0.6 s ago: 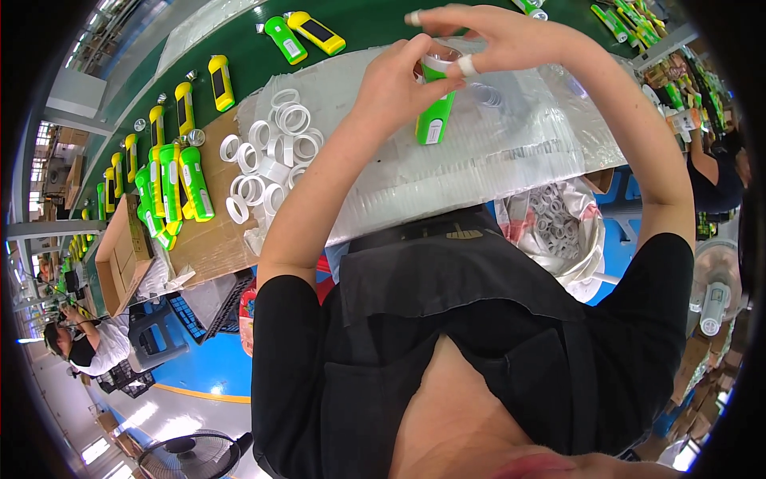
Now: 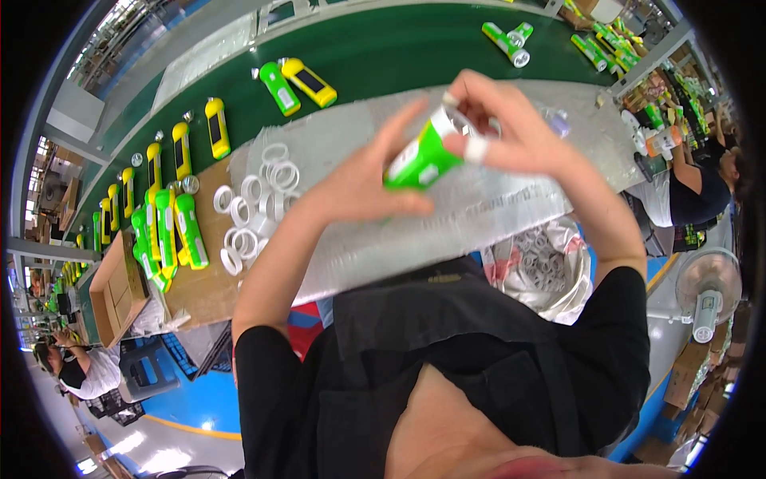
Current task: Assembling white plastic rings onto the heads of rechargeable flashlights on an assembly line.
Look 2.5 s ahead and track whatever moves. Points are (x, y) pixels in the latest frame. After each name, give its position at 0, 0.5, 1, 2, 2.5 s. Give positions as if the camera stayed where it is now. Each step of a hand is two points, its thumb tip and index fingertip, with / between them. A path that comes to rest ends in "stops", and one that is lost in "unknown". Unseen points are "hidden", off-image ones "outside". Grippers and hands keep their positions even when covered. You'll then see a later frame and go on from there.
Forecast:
green and yellow flashlight with white ring: (426, 152) (397, 61) (487, 28) hidden hidden
yellow flashlight with black solar panel: (309, 81) (309, 81) (333, 77) (440, 231) (497, 220)
left hand: (427, 203)/(422, 102) (366, 99)/(371, 59) (353, 107)/(371, 87) (425, 179)/(442, 169) (463, 156)/(460, 128)
right hand: (445, 141)/(452, 111) (431, 41)/(437, 42) (413, 66)/(409, 74) (427, 184)/(405, 178) (507, 174)/(482, 166)

